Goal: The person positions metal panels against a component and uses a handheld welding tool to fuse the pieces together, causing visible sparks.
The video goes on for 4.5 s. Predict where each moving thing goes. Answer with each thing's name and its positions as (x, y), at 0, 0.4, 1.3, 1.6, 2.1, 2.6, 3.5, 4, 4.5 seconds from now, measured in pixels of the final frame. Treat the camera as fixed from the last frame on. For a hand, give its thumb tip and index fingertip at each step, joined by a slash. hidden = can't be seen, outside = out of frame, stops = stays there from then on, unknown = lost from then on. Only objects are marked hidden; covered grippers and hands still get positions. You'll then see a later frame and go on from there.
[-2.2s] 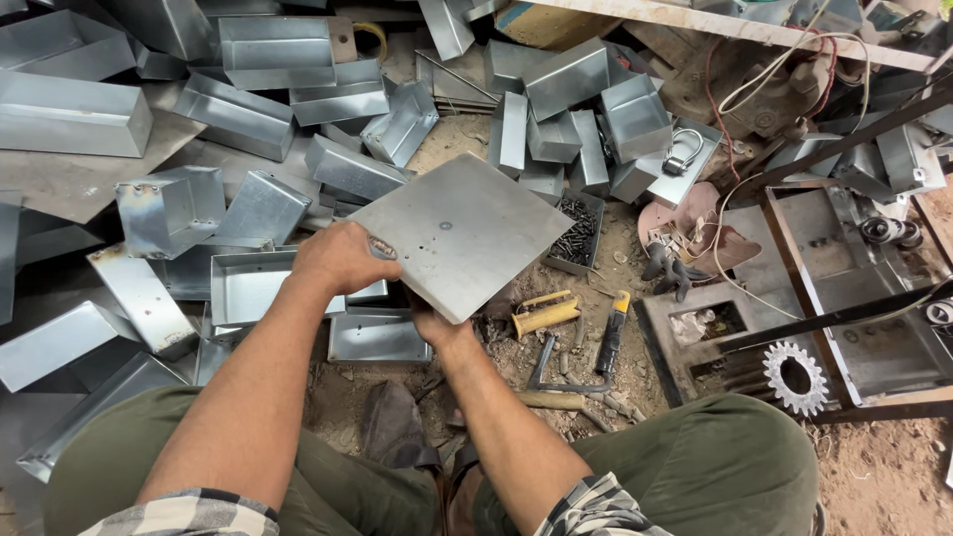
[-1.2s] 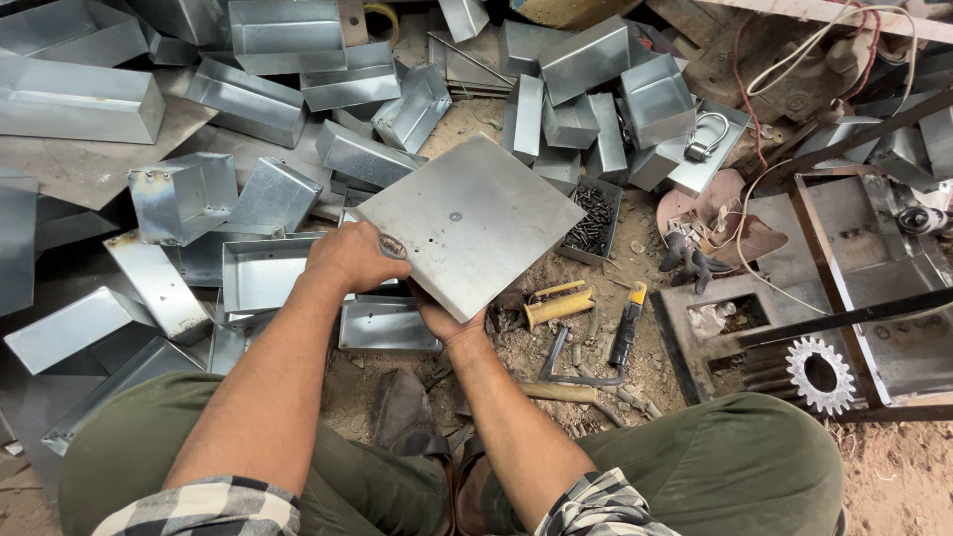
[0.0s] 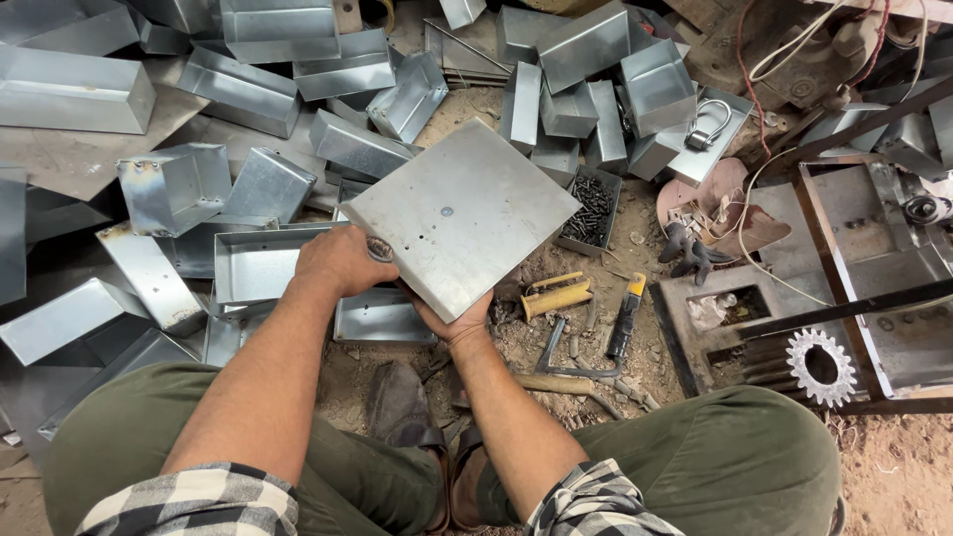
square metal plate with pipe support: (463, 217) (455, 216) (453, 227) (450, 231) (452, 227) (451, 233) (454, 233) (457, 243) (461, 252)
wooden-handled hammer: (545, 383) (545, 383) (479, 399) (470, 398) (455, 254) (471, 258) (507, 371) (470, 388) (496, 414)
left hand: (395, 276)/(363, 256) (393, 275)/(356, 251) (387, 281)/(356, 257) (390, 280)/(356, 257) (394, 286)/(355, 265) (397, 284)/(358, 262) (378, 278)/(358, 248) (376, 270)/(348, 226) (402, 258)/(396, 200)
right hand: (488, 256)/(432, 236) (520, 277)/(478, 292) (502, 386)/(498, 380) (518, 355)/(528, 368) (470, 266)/(486, 274) (473, 273)/(481, 281) (549, 383)/(539, 365) (490, 405)/(485, 396) (541, 360)/(546, 348)

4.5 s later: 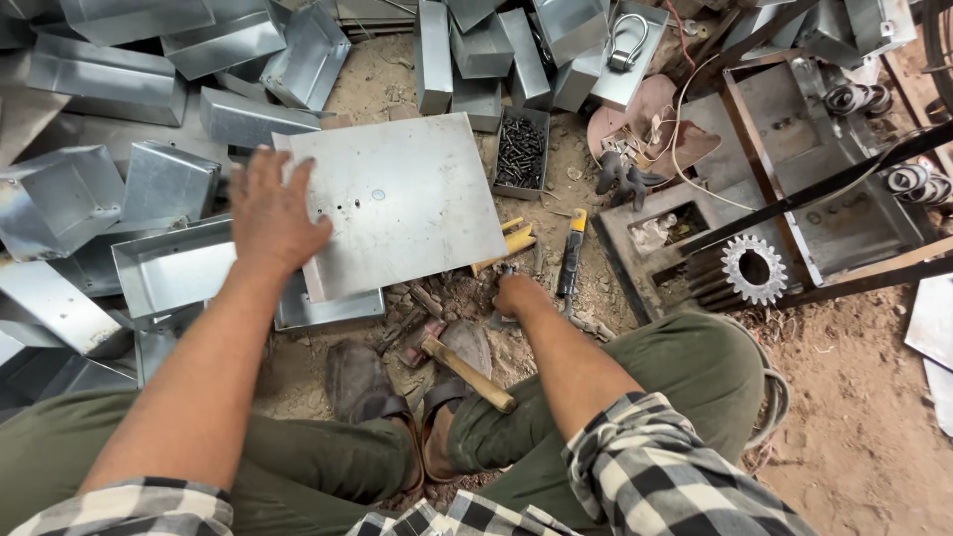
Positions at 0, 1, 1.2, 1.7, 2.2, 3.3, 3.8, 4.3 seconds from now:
left hand: (328, 220)/(309, 158) (344, 211)/(341, 193) (314, 202)/(298, 184) (290, 230)/(259, 212) (287, 241)/(273, 222) (296, 252)/(257, 213) stops
right hand: (499, 304)/(504, 291) (508, 282)/(517, 277) (506, 281)/(520, 273) (540, 184)/(550, 182) (536, 175)/(541, 164) (367, 188)/(371, 188) (364, 192)/(370, 191) (415, 160)/(411, 155)

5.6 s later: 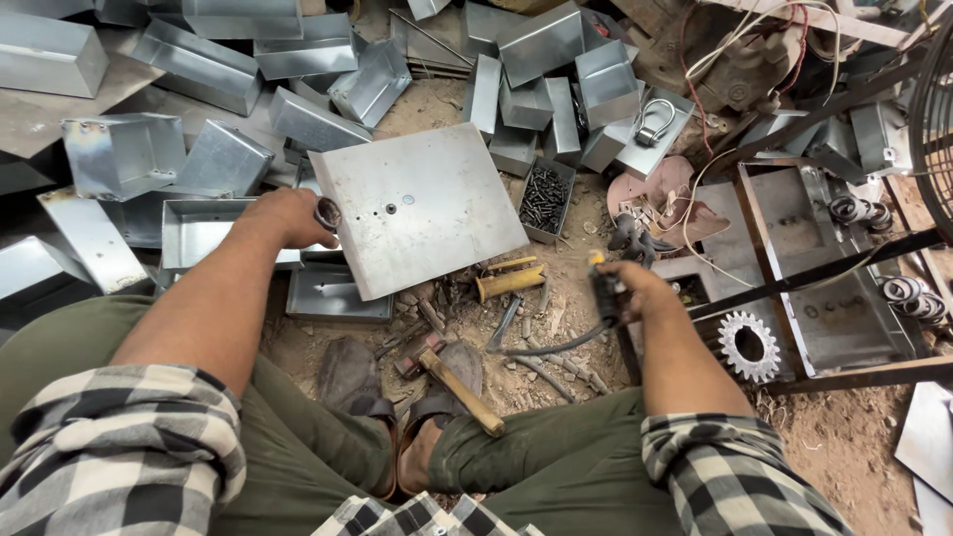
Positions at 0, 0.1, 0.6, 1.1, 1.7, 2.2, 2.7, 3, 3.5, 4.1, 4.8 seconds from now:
yellow and black welding electrode holder: (605, 289) (618, 267) (514, 187) (423, 199) (407, 215) (412, 218) (417, 218) (420, 218) (422, 218) (426, 221) (429, 225)
left hand: (332, 251)/(312, 217) (336, 250)/(314, 219) (347, 254)/(319, 221) (358, 244)/(322, 225) (354, 251)/(325, 232) (353, 252)/(324, 235) (354, 250)/(325, 234) stops
right hand: (599, 268)/(602, 283) (608, 248)/(611, 261) (493, 230)/(548, 177) (418, 238)/(458, 192) (408, 254)/(445, 212) (410, 254)/(449, 217) (412, 254)/(444, 223) (411, 255)/(451, 219) (412, 253)/(450, 217) (414, 256)/(450, 222) (417, 263)/(445, 235)

